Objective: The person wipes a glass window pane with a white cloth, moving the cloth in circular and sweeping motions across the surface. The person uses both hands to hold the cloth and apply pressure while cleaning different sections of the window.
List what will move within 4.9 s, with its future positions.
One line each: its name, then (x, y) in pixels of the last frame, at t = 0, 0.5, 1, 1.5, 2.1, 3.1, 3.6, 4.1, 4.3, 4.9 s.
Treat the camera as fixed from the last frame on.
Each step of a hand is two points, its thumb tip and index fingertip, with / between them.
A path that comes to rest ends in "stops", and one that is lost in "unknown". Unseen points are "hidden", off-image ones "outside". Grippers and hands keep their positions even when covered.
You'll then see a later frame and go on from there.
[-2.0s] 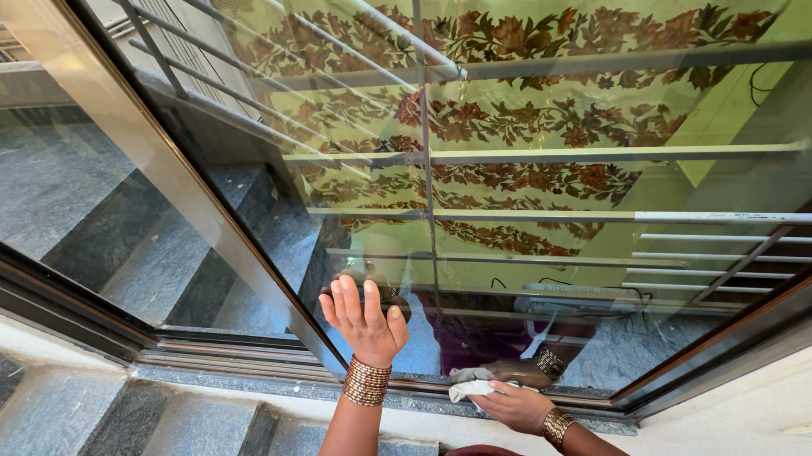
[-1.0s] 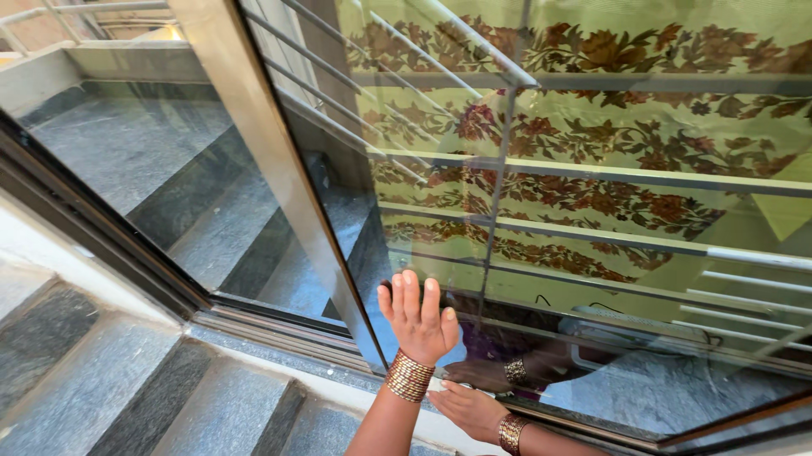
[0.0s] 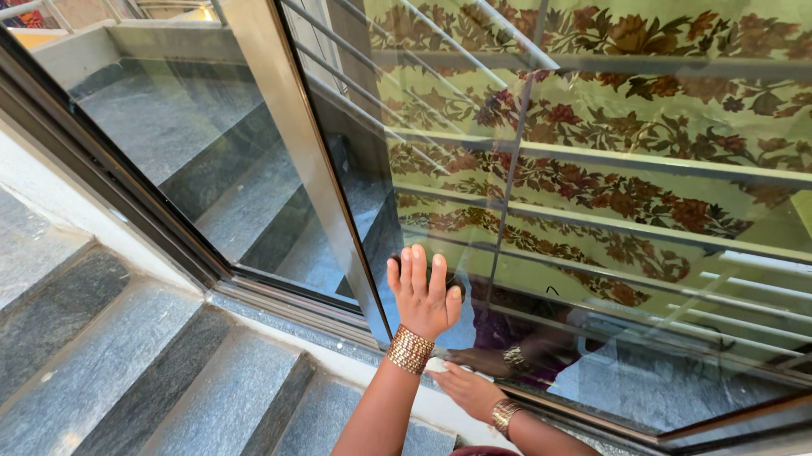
white cloth: (436, 366) (477, 385) (453, 373) (413, 359) (477, 382) (404, 354) (474, 346) (581, 337) (555, 329) (421, 302)
left hand: (454, 286)/(440, 256) (376, 248)/(326, 235) (372, 250)/(356, 245) (370, 251)/(357, 240) (361, 253)/(350, 248) (363, 259)/(347, 247) (364, 259)/(350, 249) (360, 261)/(346, 249) stops
right hand: (453, 393)/(437, 375) (498, 413)/(481, 393) (475, 400)/(460, 379) (440, 384)/(425, 364) (490, 409)/(477, 385) (427, 380)/(419, 363) (487, 370)/(468, 347) (566, 355)/(560, 332) (535, 342)/(532, 322) (430, 328)/(407, 299)

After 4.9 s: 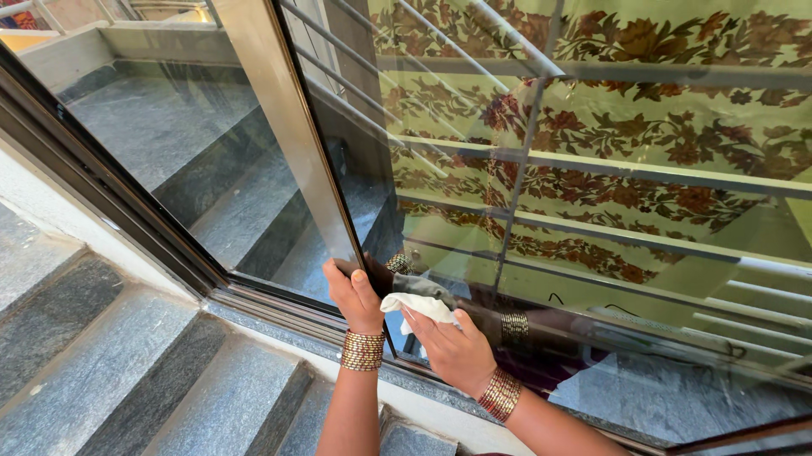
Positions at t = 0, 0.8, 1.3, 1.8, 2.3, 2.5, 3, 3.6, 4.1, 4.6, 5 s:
white cloth: (421, 308) (648, 361) (760, 369) (664, 395) (789, 363) outside (722, 308) (706, 346) outside outside outside
left hand: (358, 269)/(345, 258) (354, 273)/(342, 261) (354, 278)/(338, 264) (357, 275)/(345, 268) stops
right hand: (431, 335)/(407, 305) (610, 375)/(634, 349) (794, 364)/outside (634, 397)/(682, 380) (732, 363)/outside (807, 324)/outside (660, 321)/(744, 296) (657, 355)/(704, 325) outside outside (675, 150)/(810, 31)

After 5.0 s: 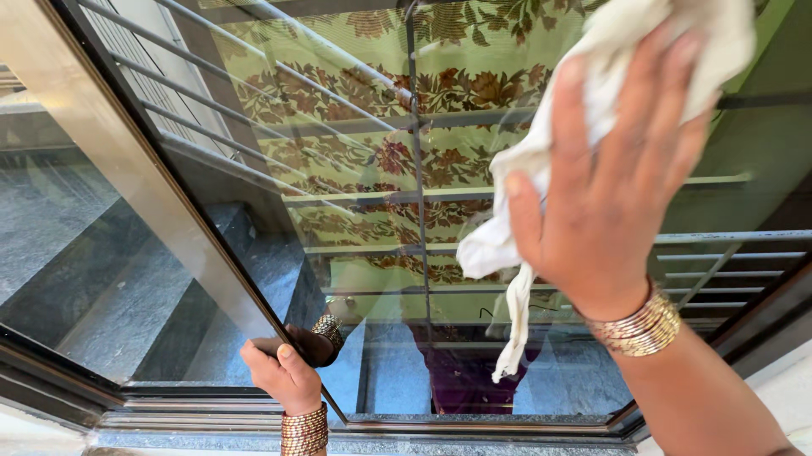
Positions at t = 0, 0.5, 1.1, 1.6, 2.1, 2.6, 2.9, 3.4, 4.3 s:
white cloth: (590, 108) (675, 132) (618, 66) (401, 77) (473, 65) (658, 62) (489, 85) (264, 165) (164, 208)
left hand: (285, 345)/(270, 339) (284, 340)/(263, 332) (284, 343)/(261, 334) (283, 343)/(262, 333) (282, 339)/(258, 328) (283, 339)/(261, 329) (282, 344)/(262, 332) (264, 349)/(259, 335) (258, 352)/(261, 338)
right hand: (521, 173)/(577, 76) (599, 191)/(683, 100) (626, 66)/outside (379, 89)/outside (447, 81)/outside (717, 24)/outside (534, 58)/outside (272, 128)/(217, 32) (191, 281)/(131, 229)

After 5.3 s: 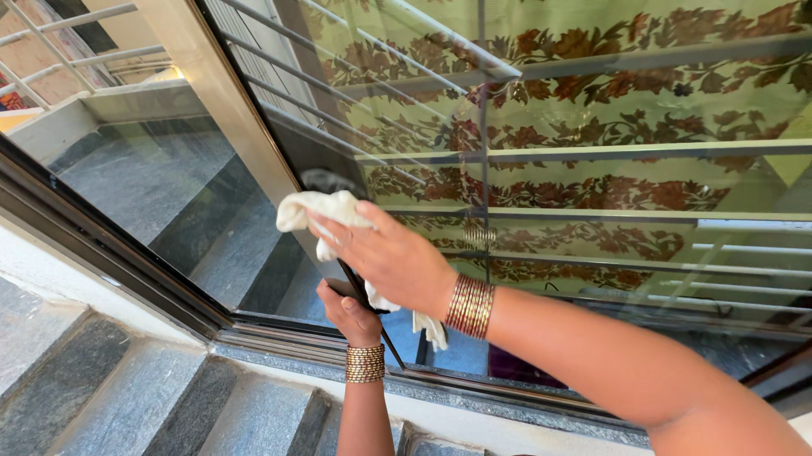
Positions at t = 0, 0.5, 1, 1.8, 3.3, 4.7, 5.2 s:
white cloth: (327, 215) (343, 207) (367, 244) (310, 235) (296, 231) (254, 153) (170, 38)
left hand: (347, 298)/(334, 273) (386, 302)/(336, 244) (417, 258)/(389, 231) (368, 259)/(322, 230) (353, 251)/(313, 224) (316, 193)/(270, 147) (273, 106)/(200, 43)
right hand: (359, 257)/(318, 222) (356, 261)/(326, 238) (593, 259)/(595, 225) (676, 293)/(719, 260) (654, 291)/(694, 260) (642, 287)/(682, 249) (645, 288)/(686, 249)

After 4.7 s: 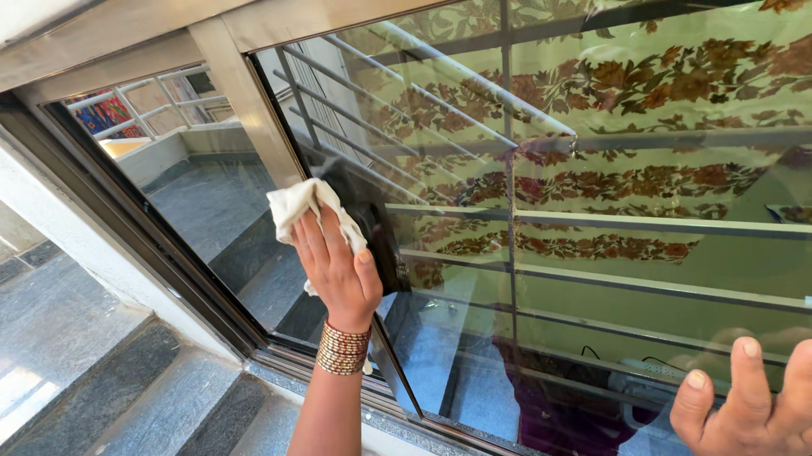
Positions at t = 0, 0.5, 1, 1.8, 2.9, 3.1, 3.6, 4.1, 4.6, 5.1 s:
white cloth: (311, 209) (258, 119) (220, 50) (421, 2) (337, 8) outside outside outside outside (766, 121)
left hand: (361, 249)/(325, 203) (333, 176)/(280, 122) (304, 116)/(240, 47) (509, 120)/(453, 11) (436, 100)/(361, 18) (525, 85)/outside (726, 43)/outside outside outside (784, 242)/outside

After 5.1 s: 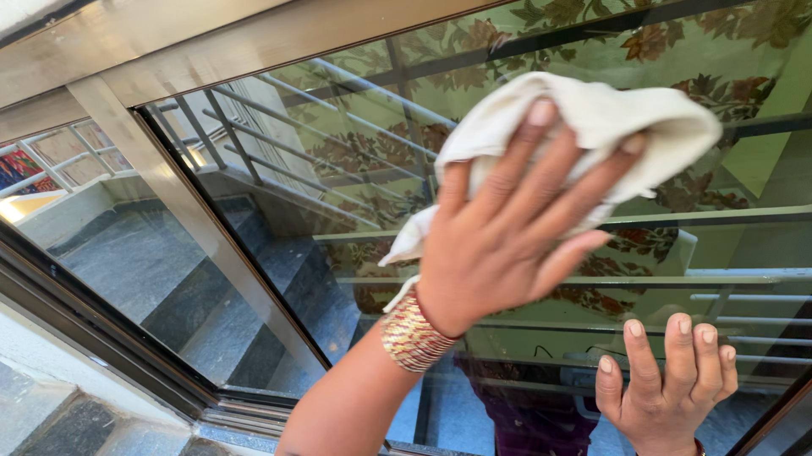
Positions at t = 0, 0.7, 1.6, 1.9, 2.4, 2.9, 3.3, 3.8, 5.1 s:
white cloth: (571, 133) (307, 95) (220, 184) (227, 218) (283, 288) (326, 335) (343, 358) (317, 312) (509, 389)
left hand: (604, 230)/(619, 146) (385, 175)/(336, 102) (289, 233)/(235, 185) (294, 258)/(246, 214) (335, 312)/(300, 280) (371, 355)/(340, 330) (386, 369)/(353, 349) (368, 325)/(325, 310) (537, 414)/(539, 395)

